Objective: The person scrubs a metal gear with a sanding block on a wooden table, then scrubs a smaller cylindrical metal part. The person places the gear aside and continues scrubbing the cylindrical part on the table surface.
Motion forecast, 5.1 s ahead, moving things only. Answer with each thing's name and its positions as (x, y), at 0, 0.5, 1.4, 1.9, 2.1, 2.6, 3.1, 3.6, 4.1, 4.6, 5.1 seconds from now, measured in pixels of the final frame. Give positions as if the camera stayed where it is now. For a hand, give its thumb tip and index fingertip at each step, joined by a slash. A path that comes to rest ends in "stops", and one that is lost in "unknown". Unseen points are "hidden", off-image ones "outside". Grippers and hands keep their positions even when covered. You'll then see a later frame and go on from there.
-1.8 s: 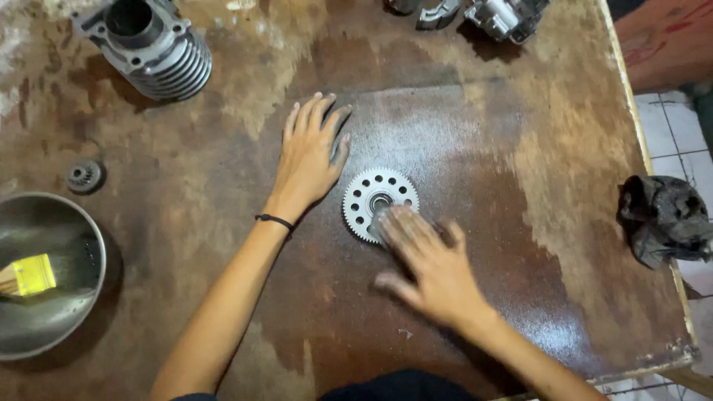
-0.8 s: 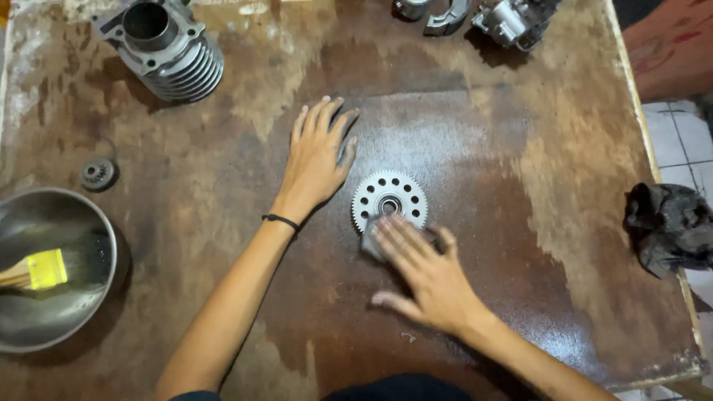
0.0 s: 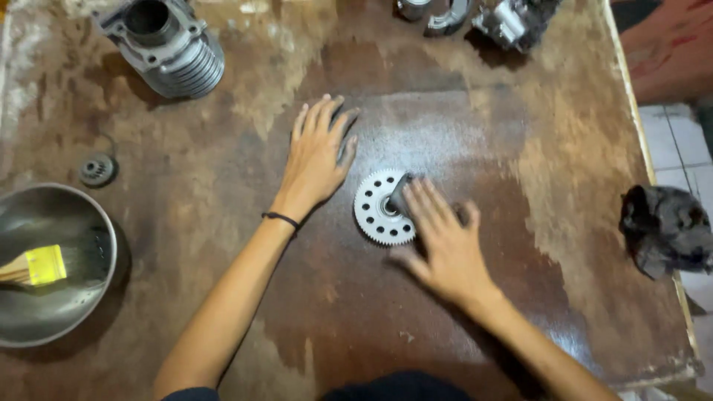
dark gray sanding pad: (405, 194) (404, 199) (385, 182) (384, 191) (361, 229) (397, 206) (411, 198) (373, 229) (377, 223) (389, 193) (397, 181)
right hand: (389, 251)/(410, 188) (394, 254)/(407, 192) (372, 240)/(384, 179) (372, 249)/(380, 189) (355, 295)/(354, 224) (384, 264)/(402, 202) (396, 251)/(412, 191) (373, 285)/(376, 224) (375, 286)/(371, 221) (379, 249)/(389, 187) (385, 231)/(401, 174)

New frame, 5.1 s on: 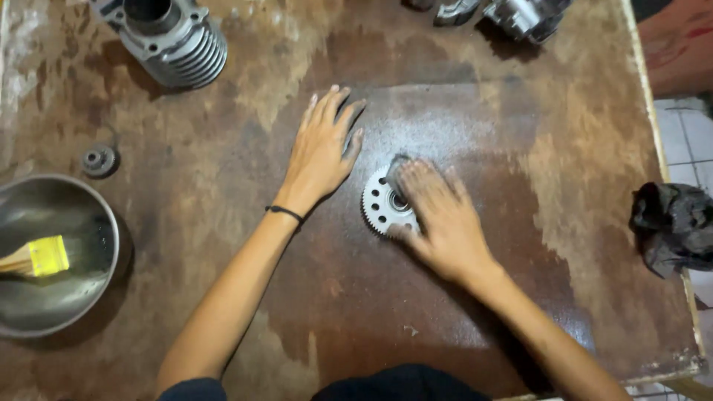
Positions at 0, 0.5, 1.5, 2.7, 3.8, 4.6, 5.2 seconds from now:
dark gray sanding pad: (402, 175) (389, 198) (410, 180) (403, 169) (383, 194) (396, 184) (383, 194)
right hand: (390, 226)/(406, 168) (383, 241)/(394, 189) (405, 214)/(387, 186) (365, 240)/(392, 164) (357, 257)/(373, 183) (360, 254)/(383, 180) (350, 259)/(375, 187)

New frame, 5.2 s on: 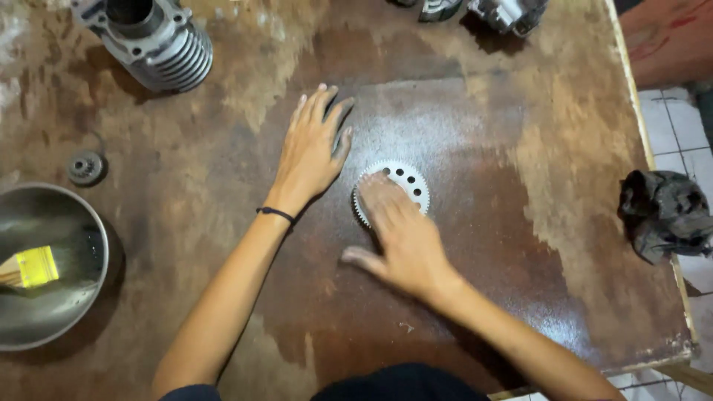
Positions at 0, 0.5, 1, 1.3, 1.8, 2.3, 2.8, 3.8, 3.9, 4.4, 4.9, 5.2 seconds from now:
dark gray sanding pad: (374, 190) (391, 195) (400, 176) (389, 195) (399, 159) (364, 174) (388, 184) (384, 152) (373, 176) (396, 187) (413, 160) (407, 185)
right hand: (343, 256)/(366, 183) (357, 266)/(374, 191) (361, 238)/(387, 166) (359, 268)/(379, 193) (357, 224)/(383, 154) (330, 242)/(355, 166) (353, 261)/(377, 180) (344, 214)/(378, 144) (337, 251)/(363, 174) (358, 256)/(385, 181) (364, 226)/(399, 154) (369, 253)/(398, 177)

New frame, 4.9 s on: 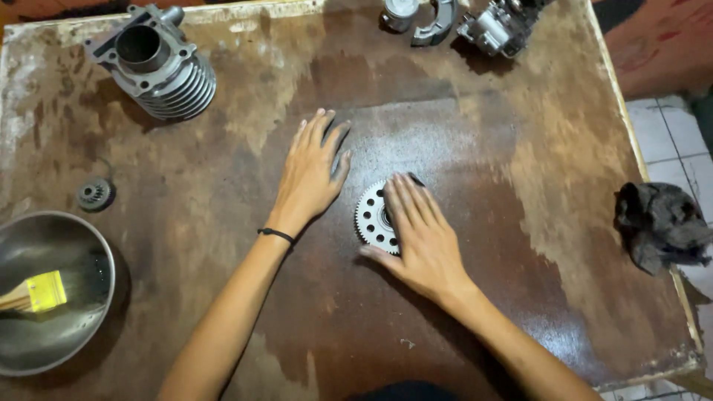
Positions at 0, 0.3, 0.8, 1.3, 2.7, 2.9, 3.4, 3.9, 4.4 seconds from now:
dark gray sanding pad: (408, 186) (404, 210) (388, 189) (364, 211) (405, 176) (395, 210) (397, 196) (401, 175) (371, 188)
right hand: (363, 250)/(395, 180) (369, 276)/(394, 203) (345, 254)/(375, 183) (330, 285)/(354, 207) (364, 242)/(394, 171) (367, 284)/(384, 206) (366, 258)/(391, 188) (353, 236)/(390, 170) (330, 252)/(362, 180)

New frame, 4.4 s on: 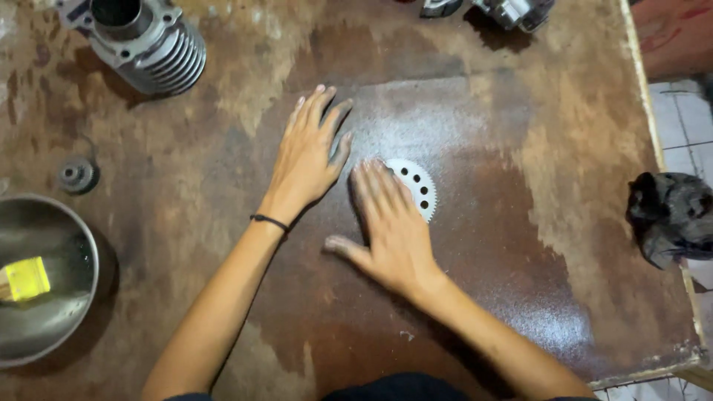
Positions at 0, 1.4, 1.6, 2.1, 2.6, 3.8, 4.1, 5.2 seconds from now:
dark gray sanding pad: (372, 175) (412, 176) (374, 177) (391, 193) (405, 191) (398, 197) (370, 180) (381, 194)
right hand: (327, 242)/(363, 167) (363, 236)/(402, 165) (329, 244)/(366, 169) (343, 267)/(375, 188) (364, 258)/(395, 183) (361, 267)/(387, 188) (338, 249)/(365, 172) (355, 257)/(370, 190)

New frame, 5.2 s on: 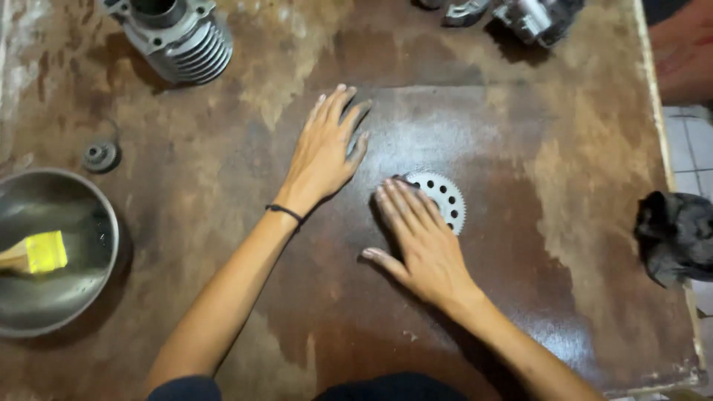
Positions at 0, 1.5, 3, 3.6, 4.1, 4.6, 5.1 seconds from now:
large silver gear with holes: (429, 207) (429, 34) (389, 31) stops
small cylindrical metal gear: (100, 155) (100, 155) (33, 101) (345, 223) (344, 233) (354, 213) (355, 204)
dark gray sanding pad: (393, 192) (540, 204) (395, 198) (357, 218) (361, 222) (367, 216) (363, 212)
left hand: (365, 137)/(365, 103) (420, 2)/(403, 7) (94, 133)/(22, 100) (359, 239)/(342, 202) (350, 240)/(322, 167) (354, 227)/(330, 147) (358, 226)/(331, 135)
right hand: (365, 251)/(383, 187) (551, 246)/(549, 208) (439, 227)/(423, 200) (373, 254)/(361, 216) (352, 284)/(354, 216) (352, 276)/(364, 208) (362, 251)/(354, 209)

